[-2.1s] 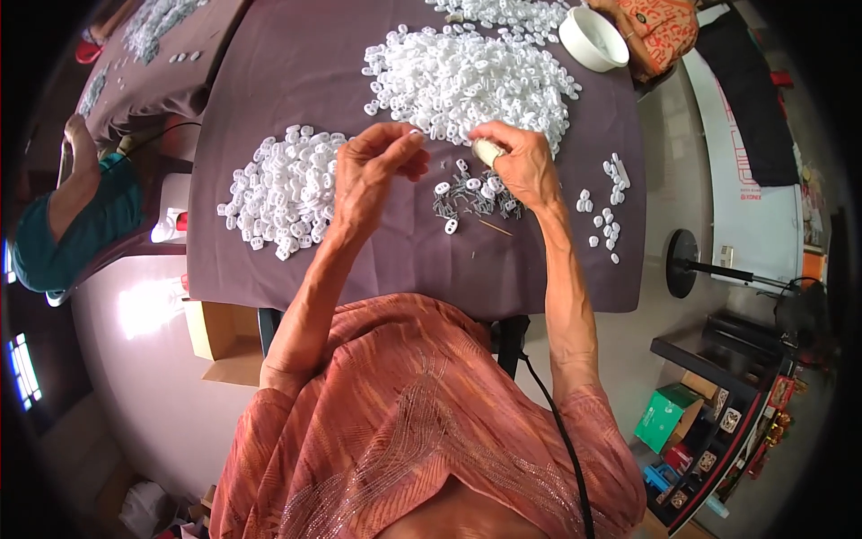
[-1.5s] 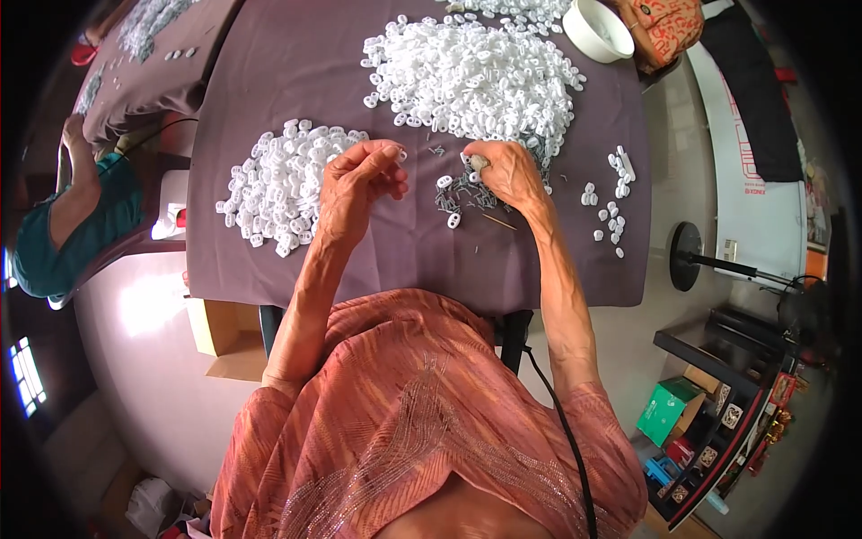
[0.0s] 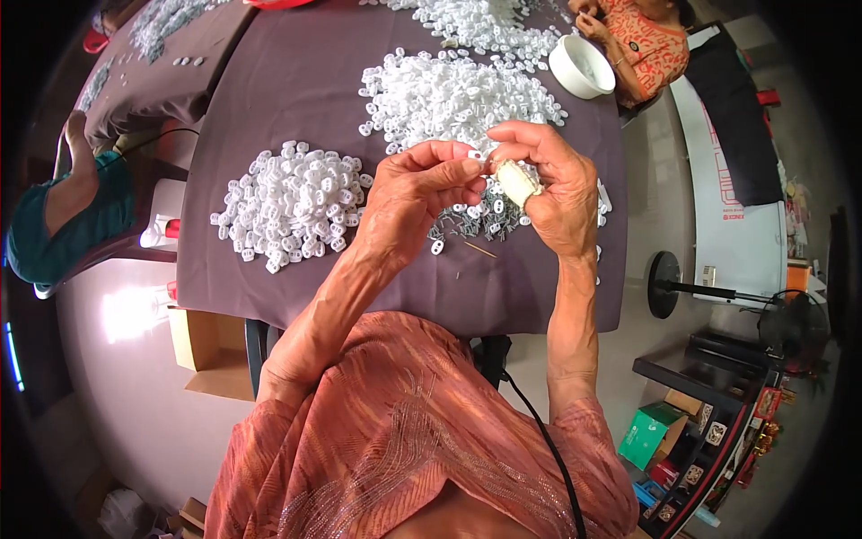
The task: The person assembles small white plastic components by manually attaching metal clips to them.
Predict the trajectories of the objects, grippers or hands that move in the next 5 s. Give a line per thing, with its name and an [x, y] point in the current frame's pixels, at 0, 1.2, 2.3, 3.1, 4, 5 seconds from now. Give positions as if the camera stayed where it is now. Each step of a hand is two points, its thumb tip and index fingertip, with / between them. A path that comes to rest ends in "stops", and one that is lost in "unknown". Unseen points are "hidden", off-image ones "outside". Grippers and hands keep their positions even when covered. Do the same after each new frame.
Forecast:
small white plastic buckle insert: [475, 155] [487, 158] [485, 126] [510, 144] [510, 142] [498, 133]
small gray metal clip: [488, 162] hidden [501, 136] [522, 145] [520, 148] hidden
left hand: [468, 160]/[474, 159] [485, 164]/[485, 162] [486, 142]/[481, 130] [505, 149]/[507, 145] [507, 149]/[508, 145] [489, 137]/[491, 132]
right hand: [504, 171]/[495, 136] [509, 171]/[485, 135] [520, 151]/[515, 120] [554, 158]/[537, 135] [551, 168]/[531, 139] [530, 156]/[515, 139]

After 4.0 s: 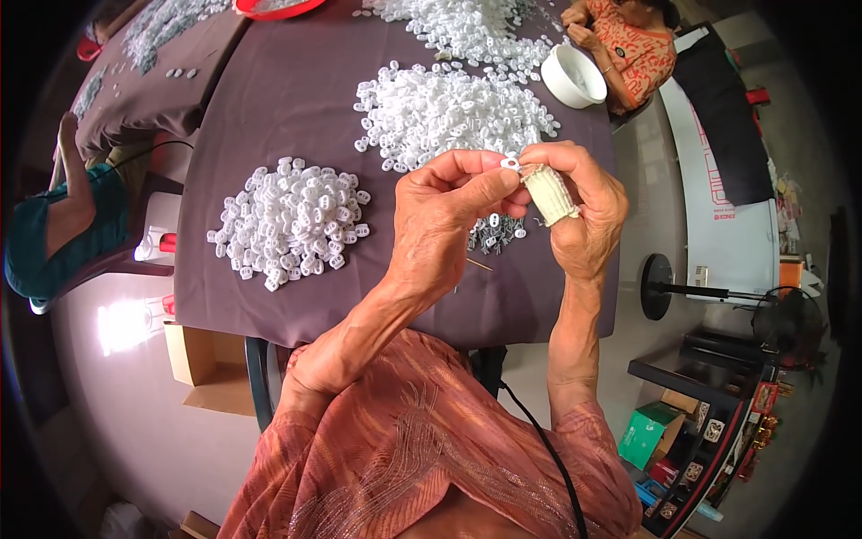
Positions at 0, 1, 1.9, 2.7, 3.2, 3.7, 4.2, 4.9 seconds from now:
small white plastic buckle insert: [510, 163] [498, 152] [430, 121] hidden hidden hidden hidden [500, 162]
left hand: [508, 170]/[508, 165] [489, 157]/[491, 151] [423, 118]/[429, 123] [491, 162]/[497, 166] [498, 170]/[504, 168] stops
right hand: [550, 188]/[530, 159] [528, 174]/[514, 158] [440, 223]/[436, 223] [542, 173]/[524, 134] [542, 168]/[519, 132] [550, 177]/[519, 133] [558, 194]/[514, 138] [548, 193]/[512, 145]

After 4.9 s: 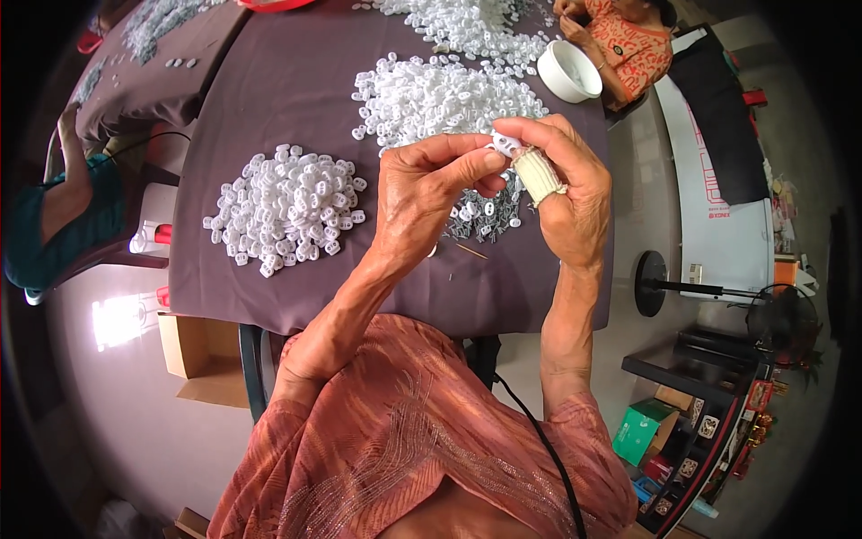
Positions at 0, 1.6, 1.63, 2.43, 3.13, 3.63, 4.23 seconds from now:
white oval plastic buckle shell: [505, 143] [493, 150] [493, 150] [498, 160] [495, 163] stops
left hand: [495, 156]/[495, 146] [480, 138]/[483, 149] [481, 138]/[484, 150] [487, 149]/[492, 159] [483, 151]/[488, 163] stops
right hand: [543, 176]/[508, 128] [491, 169]/[499, 133] [492, 168]/[499, 133] [499, 171]/[506, 144] [502, 174]/[503, 151] stops

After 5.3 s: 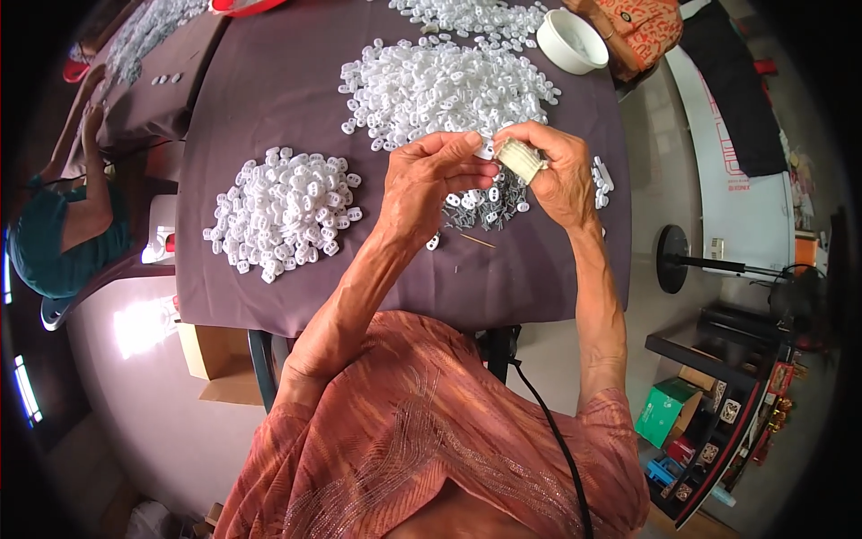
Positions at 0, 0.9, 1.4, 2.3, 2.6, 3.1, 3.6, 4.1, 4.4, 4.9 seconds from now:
small white plastic buckle insert: [485, 148] [378, 147] [334, 150] hidden hidden hidden hidden hidden hidden hidden
white oval plastic buckle shell: [486, 150] [379, 147] [334, 150] hidden hidden hidden hidden hidden hidden hidden
left hand: [472, 137]/[479, 146] [378, 138]/[387, 142] [324, 156]/[330, 158] [269, 184]/[270, 183] [259, 194]/[263, 193] [265, 205]/[268, 200] [412, 181]/[412, 171] [425, 174]/[424, 175] [436, 182]/[436, 176] [438, 179]/[438, 180]
right hand: [508, 151]/[500, 140] [529, 252]/[522, 238] [523, 269]/[518, 247] [516, 264]/[517, 245] [516, 261]/[517, 243] [517, 264]/[515, 245] [515, 263]/[515, 244] [520, 252]/[514, 237] [469, 186]/[458, 180] [465, 188]/[454, 174]

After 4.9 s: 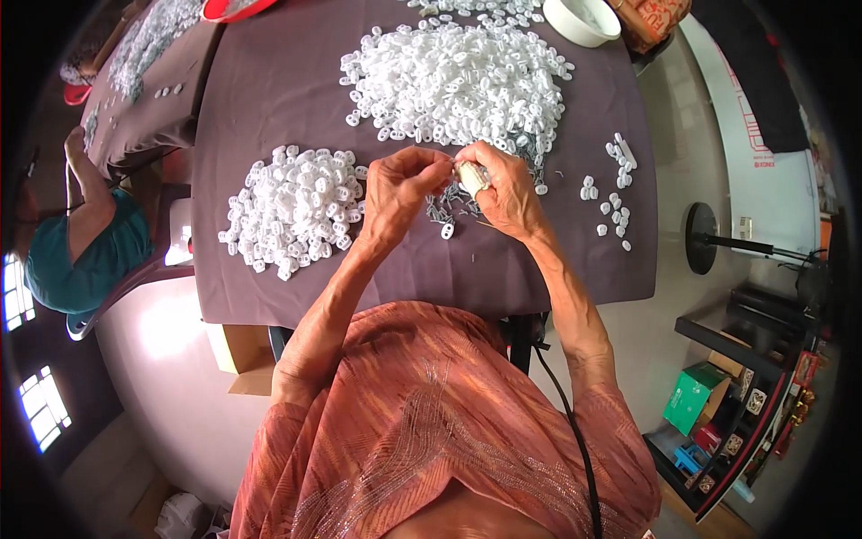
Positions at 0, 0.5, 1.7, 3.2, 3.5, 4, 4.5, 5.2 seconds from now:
small gray metal clip: [454, 168] [445, 170] hidden hidden hidden hidden [460, 153] [454, 139]
left hand: [445, 166]/[445, 167] [432, 162]/[435, 164] [441, 172]/[440, 170] [436, 175]/[438, 169] [447, 162]/[449, 157] [459, 166]/[459, 157] [453, 150]/[456, 154] [445, 149]/[450, 153]

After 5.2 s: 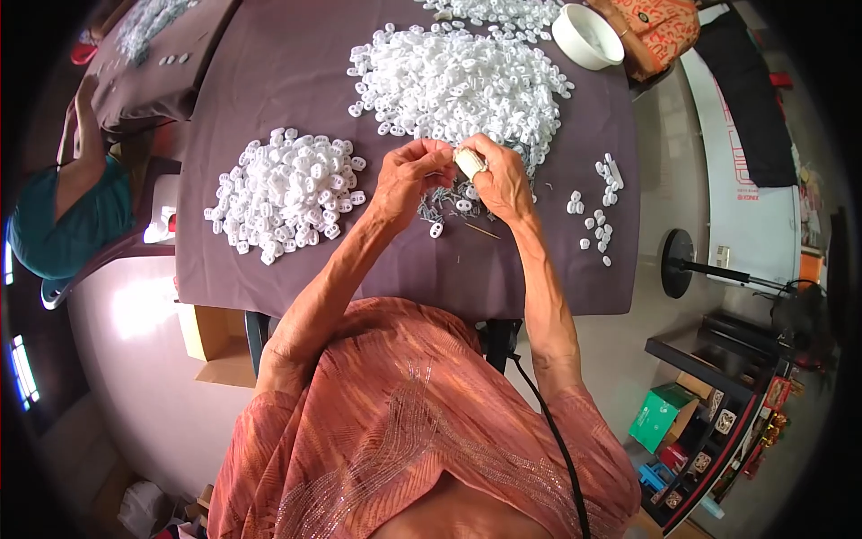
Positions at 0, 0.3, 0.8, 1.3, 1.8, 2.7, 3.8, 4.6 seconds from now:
small white plastic buckle insert: hidden hidden hidden hidden [493, 111] [504, 121] [489, 115] [448, 92]
small gray metal clip: [456, 142] [454, 136] hidden hidden hidden [520, 122] [499, 120] [462, 100]
left hand: [446, 150]/[449, 155] [444, 130]/[448, 138] [445, 173]/[436, 165] [465, 157]/[464, 152] [496, 119]/[495, 106] [507, 136]/[506, 110] [492, 126]/[489, 107] [450, 98]/[448, 84]
right hand: [472, 161]/[462, 150] [466, 142]/[463, 135] [478, 170]/[473, 160] [495, 160]/[492, 149] [527, 116]/[520, 110] [540, 131]/[530, 107] [526, 124]/[507, 106] [491, 194]/[477, 182]

